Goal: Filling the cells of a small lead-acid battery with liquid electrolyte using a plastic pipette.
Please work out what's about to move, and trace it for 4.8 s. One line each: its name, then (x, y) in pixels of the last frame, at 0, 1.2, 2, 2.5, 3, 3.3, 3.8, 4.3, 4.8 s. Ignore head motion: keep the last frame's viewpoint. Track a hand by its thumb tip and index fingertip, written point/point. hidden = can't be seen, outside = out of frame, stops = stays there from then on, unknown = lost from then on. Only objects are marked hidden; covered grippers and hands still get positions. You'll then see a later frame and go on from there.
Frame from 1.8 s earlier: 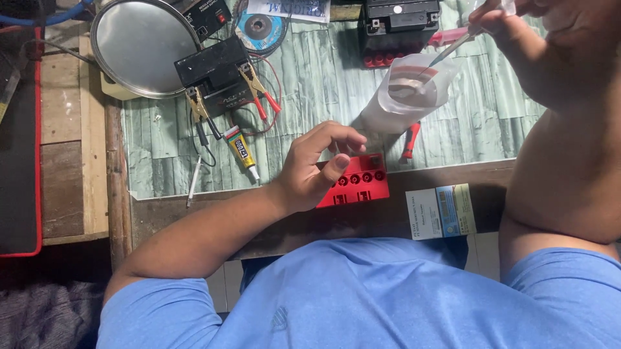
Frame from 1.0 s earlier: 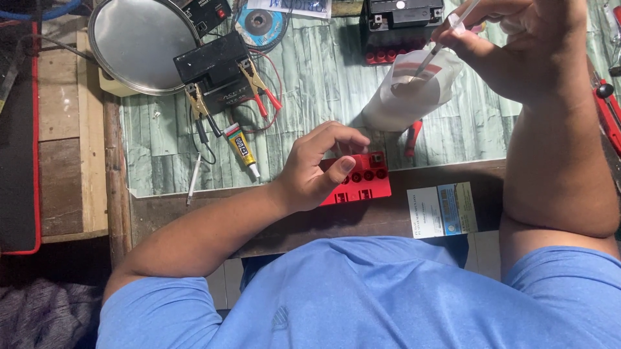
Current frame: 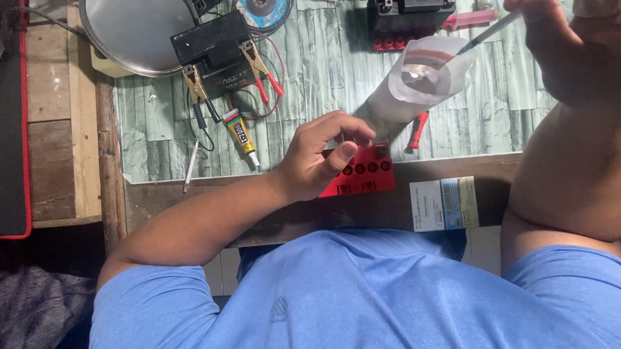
thin clear plastic syringe: (495, 28) (395, 160) (396, 156) (404, 154) (401, 157) (405, 157) (407, 155) stops
left hand: (352, 145)/(370, 139) (362, 145)/(371, 146) (395, 165)/(402, 162) (395, 165)/(399, 157) (398, 166)/(391, 163) (397, 169)/(396, 159) (394, 168)/(396, 158) (393, 167)/(394, 158) (398, 169)/(386, 165)
right hand: outside/(534, 13) (412, 166)/(401, 159) (409, 166)/(418, 161) (399, 168)/(436, 148) (411, 157)/(432, 149) (418, 145)/(450, 136) (424, 136)/(457, 136) (428, 138)/(462, 135) (444, 174)/(429, 124)

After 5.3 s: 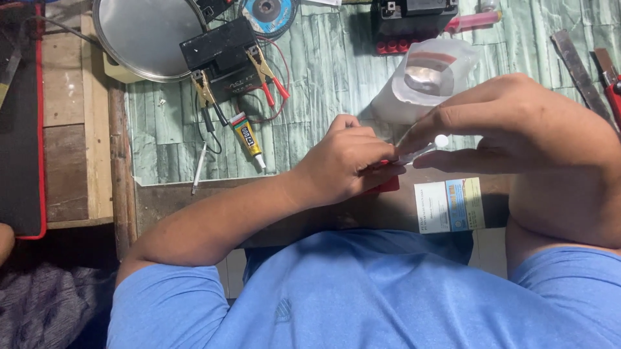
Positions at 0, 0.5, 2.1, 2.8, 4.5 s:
thin clear plastic syringe: (412, 155) (409, 164) (477, 23) (467, 30) (493, 30)
left hand: (402, 170)/(394, 166) (400, 178)/(380, 170) (362, 151)/(378, 150) (364, 152)/(378, 152) (346, 130)/(374, 141)
right hand: (426, 174)/(408, 149) (417, 181)/(399, 165) outside (459, 31)/outside (553, 14)/(534, 12)

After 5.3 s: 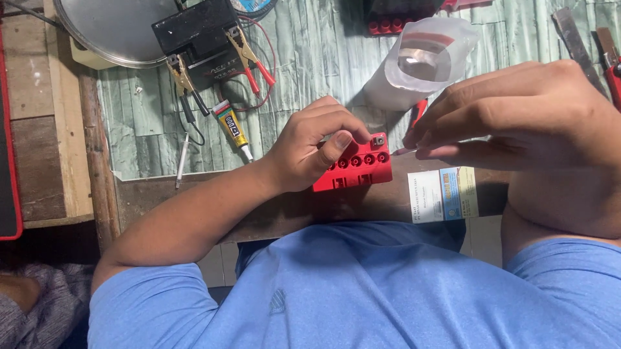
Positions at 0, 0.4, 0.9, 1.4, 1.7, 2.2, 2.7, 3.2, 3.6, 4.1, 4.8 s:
thin clear plastic syringe: (406, 150) (403, 151) (392, 154) (389, 157) (390, 158) (392, 156) (394, 154) (397, 152) (404, 150) (409, 144) (408, 144)
left hand: (348, 135)/(365, 143) (346, 134)/(364, 145) (348, 135)/(365, 146) (349, 137)/(365, 146) (370, 143)/(371, 144) (395, 166)/(385, 163) (388, 161)/(387, 152) (391, 161)/(390, 154) stops
right hand: (420, 163)/(428, 148) (416, 167)/(423, 149) (413, 166)/(407, 156) (409, 168)/(403, 161) (408, 166)/(396, 159) (404, 166)/(398, 156) (413, 168)/(399, 160) (415, 165)/(402, 155) (421, 150)/(420, 131) (425, 141)/(463, 109) (424, 145)/(465, 112)

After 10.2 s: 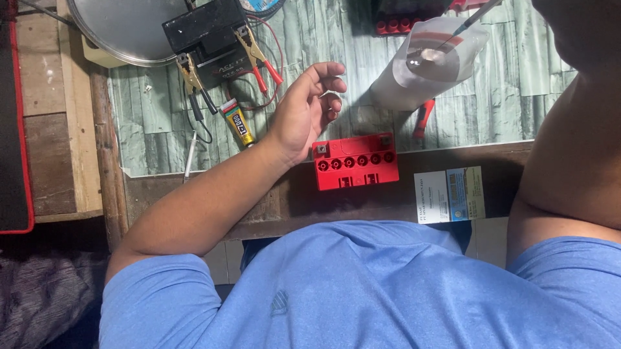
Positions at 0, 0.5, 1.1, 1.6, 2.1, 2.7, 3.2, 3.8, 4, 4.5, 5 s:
thin clear plastic syringe: hidden hidden (489, 119) (418, 152) (397, 156) hidden hidden hidden (407, 157) (414, 152) (415, 151)
left hand: (320, 81)/(341, 71) (319, 88)/(342, 76) (326, 87)/(342, 78) (341, 92)/(354, 90) (368, 132)/(377, 134) (404, 169)/(396, 155) (404, 166)/(394, 147) (405, 162)/(396, 153) (403, 166)/(397, 154) (400, 157)/(398, 152) (400, 157)/(395, 155)

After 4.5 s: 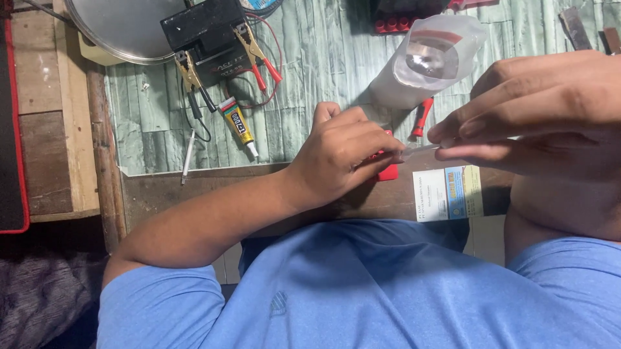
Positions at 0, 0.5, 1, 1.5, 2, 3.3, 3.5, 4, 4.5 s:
thin clear plastic syringe: (415, 150) (415, 149) (416, 148) (415, 147) (416, 148) (417, 147) (417, 146) (419, 143) (461, 120)
left hand: (401, 156)/(398, 150) (400, 156)/(396, 153) (401, 155)/(407, 131) (401, 155)/(405, 135) (400, 157)/(403, 136) (401, 156)/(402, 137) (401, 155)/(404, 137) (400, 156)/(396, 129) (402, 160)/(401, 109)
right hand: (440, 165)/(452, 140) (433, 155)/(469, 130) (449, 164)/(465, 123) (444, 159)/(467, 124) (443, 163)/(465, 134) (440, 150)/(464, 132) (448, 158)/(462, 129) (425, 171)/(398, 116) (447, 148)/(447, 79)

